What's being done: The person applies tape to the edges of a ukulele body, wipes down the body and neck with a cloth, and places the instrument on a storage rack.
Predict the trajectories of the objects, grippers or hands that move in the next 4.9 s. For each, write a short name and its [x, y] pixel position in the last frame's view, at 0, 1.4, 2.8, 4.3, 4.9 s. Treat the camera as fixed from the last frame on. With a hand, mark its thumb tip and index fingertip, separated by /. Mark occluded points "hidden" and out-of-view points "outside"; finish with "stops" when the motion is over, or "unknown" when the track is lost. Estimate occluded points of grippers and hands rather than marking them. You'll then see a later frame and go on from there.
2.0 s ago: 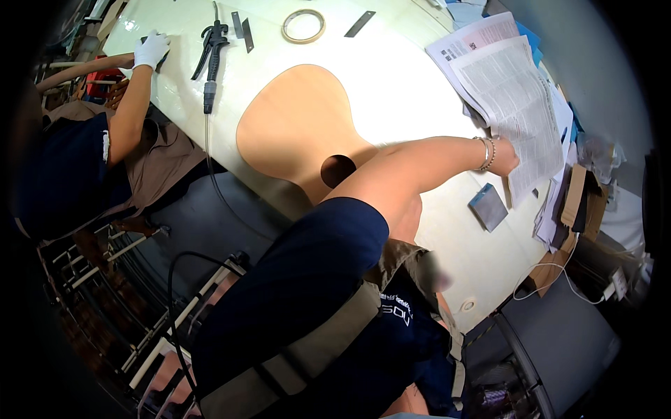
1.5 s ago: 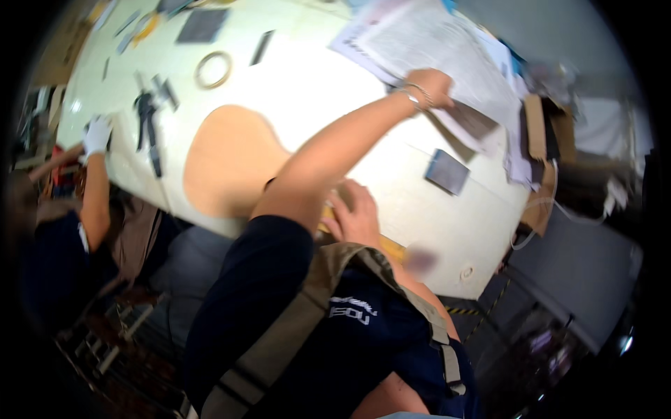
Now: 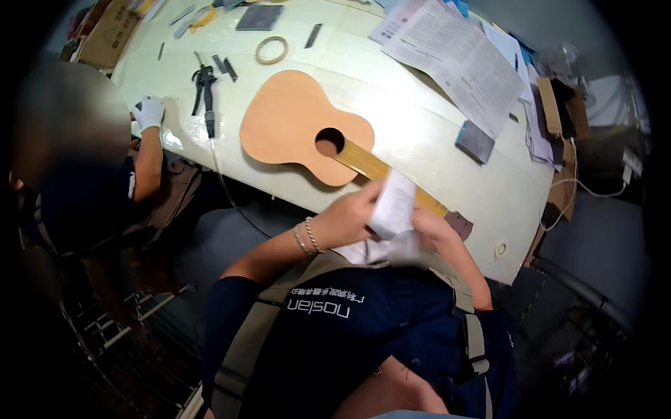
wooden ukulele: [344, 150] [344, 154] [349, 155] [453, 180] [453, 180]
newspaper sheet: [391, 212] [329, 145] [325, 140] hidden hidden
left hand: [379, 226]/[391, 189] [321, 162]/[331, 141] [384, 184]/[402, 164] [414, 185]/[413, 189] [446, 237]/[447, 231]
right hand: [390, 203]/[378, 195] [414, 180]/[414, 183] [424, 237]/[424, 240] [479, 270]/[492, 242] [462, 239]/[496, 232]

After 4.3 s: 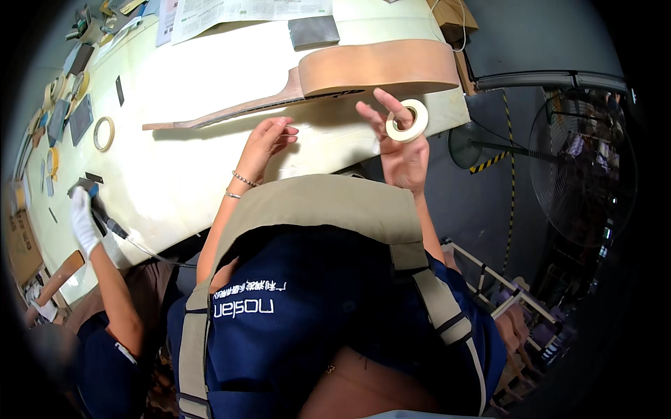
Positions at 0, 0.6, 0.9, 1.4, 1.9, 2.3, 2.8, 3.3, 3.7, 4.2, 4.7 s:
white tape roll: [407, 119] [403, 113] [420, 119] [469, 104] [468, 105] [469, 107] [467, 105] [465, 106] [462, 106] [459, 105] [431, 104]
left hand: [281, 118]/[289, 121] [335, 136]/[334, 130] [273, 139]/[273, 138] [195, 133]/[196, 136] [196, 133]/[195, 138] [196, 130]/[195, 137] [199, 149]/[195, 132] [203, 151]/[204, 127] [251, 133]/[266, 108] [281, 120]/[295, 102] [380, 98]/[412, 56]
right hand: [398, 137]/[389, 98] [349, 125]/[382, 86] [394, 124]/[428, 91] [447, 97]/[477, 91] [446, 95]/[475, 90] [446, 99]/[475, 92] [445, 99]/[474, 92] [439, 98]/[471, 93] [438, 97]/[471, 92] [433, 96]/[467, 90] [407, 99]/[438, 94]

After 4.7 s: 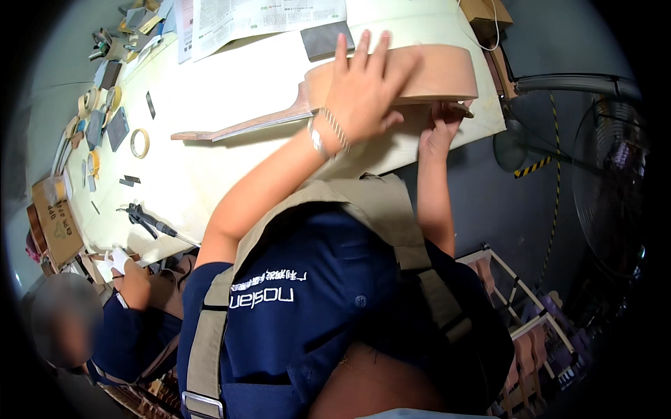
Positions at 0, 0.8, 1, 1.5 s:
wooden ukulele: [318, 90] [88, 176] [97, 171] [109, 170]
white tape roll: [459, 110] [381, 46] [292, 15] [353, 3]
left hand: [393, 111]/[421, 63] [119, 266]/[63, 334] [152, 225]/[121, 243] [149, 221]/[132, 242]
right hand: [432, 105]/[468, 99] [218, 138]/outside unknown

